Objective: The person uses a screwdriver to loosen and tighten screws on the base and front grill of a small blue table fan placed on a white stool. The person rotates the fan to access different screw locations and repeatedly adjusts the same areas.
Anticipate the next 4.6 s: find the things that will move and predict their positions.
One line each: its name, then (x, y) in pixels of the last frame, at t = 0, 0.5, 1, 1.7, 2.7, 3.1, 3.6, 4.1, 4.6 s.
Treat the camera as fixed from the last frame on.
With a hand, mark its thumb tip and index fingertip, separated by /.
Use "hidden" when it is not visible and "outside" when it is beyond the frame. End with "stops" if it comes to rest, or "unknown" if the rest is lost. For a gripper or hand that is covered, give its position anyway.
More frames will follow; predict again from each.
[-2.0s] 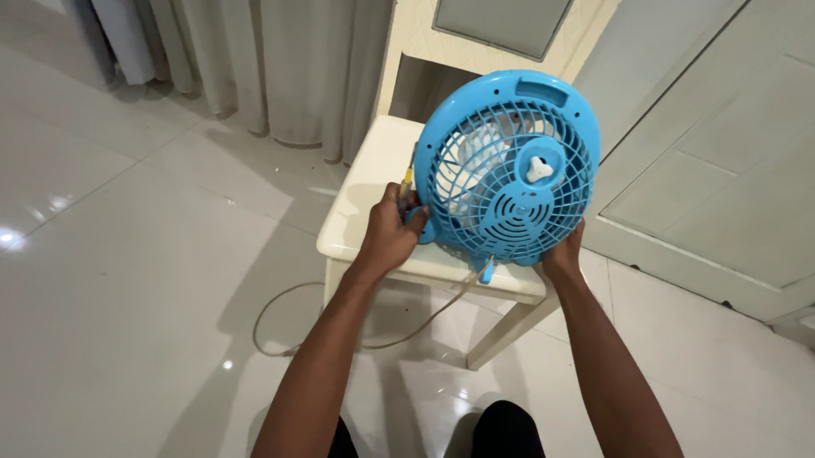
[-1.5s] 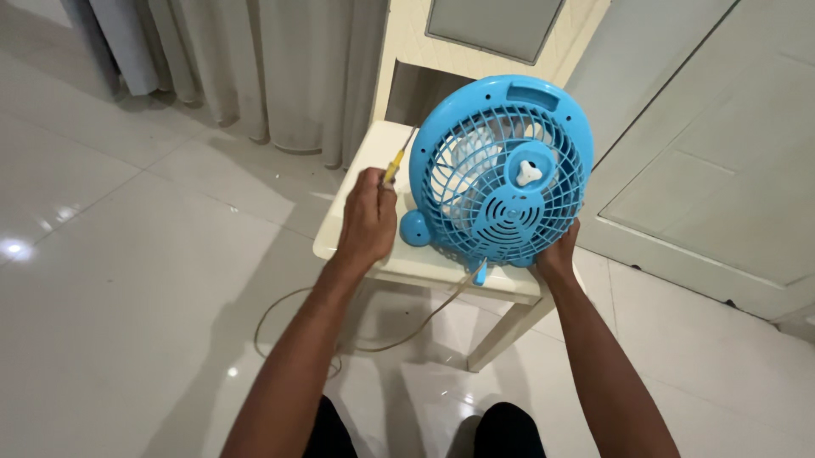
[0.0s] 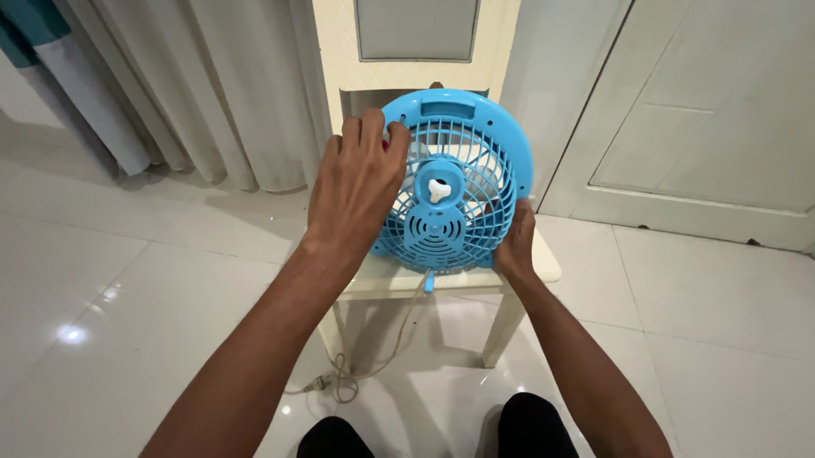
left hand: (370, 158)/(383, 136) (391, 142)/(370, 144) (382, 156)/(390, 131) (378, 152)/(387, 130) (372, 151)/(378, 130) (372, 156)/(385, 128) (373, 149)/(379, 118) (371, 150)/(380, 117) (381, 149)/(392, 112)

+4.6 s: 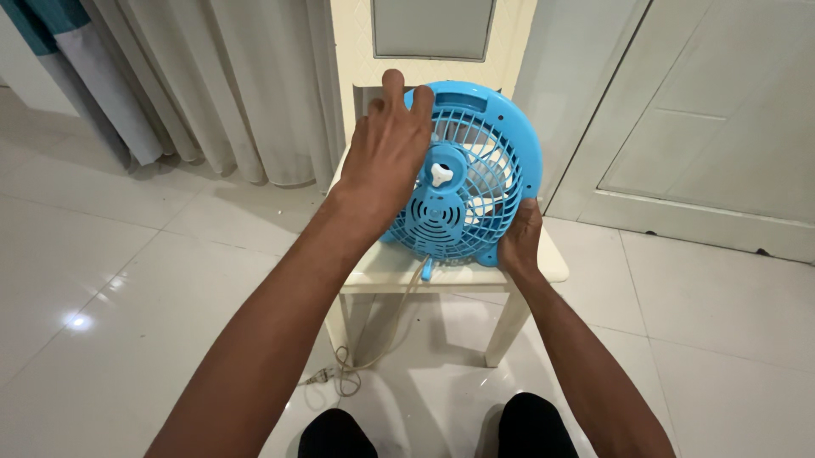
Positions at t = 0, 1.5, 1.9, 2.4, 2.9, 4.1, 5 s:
left hand: (395, 139)/(408, 103) (391, 121)/(389, 105) (397, 122)/(399, 95) (399, 123)/(404, 101) (398, 129)/(401, 108) (380, 151)/(388, 115) (395, 124)/(381, 123)

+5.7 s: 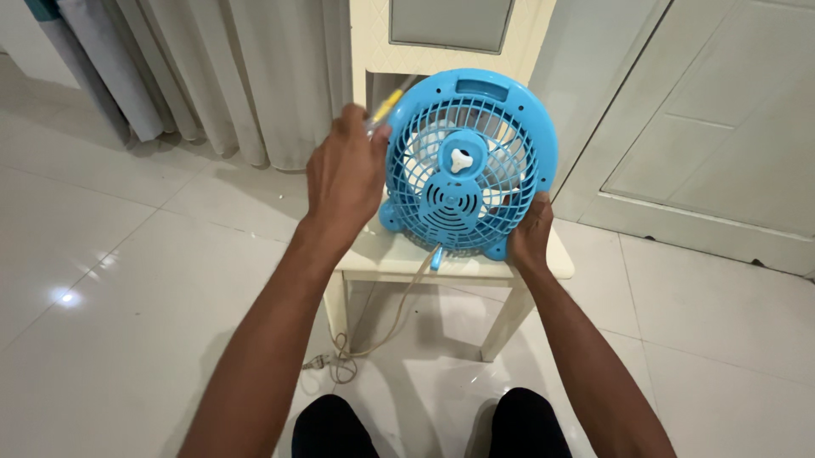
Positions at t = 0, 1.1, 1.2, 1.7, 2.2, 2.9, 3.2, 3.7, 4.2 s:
yellow-handled screwdriver: (386, 107) (351, 186) (352, 188) (352, 185) (346, 182) (346, 191) (356, 174) hidden hidden
left hand: (386, 129)/(361, 126) (392, 205)/(386, 194) (393, 204)/(387, 194) (392, 202)/(387, 192) (340, 202)/(341, 203) (341, 212)/(335, 198) (351, 198)/(343, 188) (362, 177)/(367, 159) (356, 177)/(359, 164)
right hand: (543, 196)/(510, 195) (508, 191)/(515, 170) (509, 192)/(515, 172) (507, 196)/(511, 180) (508, 193)/(509, 184) (510, 192)/(511, 185) (509, 194)/(511, 183) (544, 189)/(512, 192) (543, 189)/(512, 194)

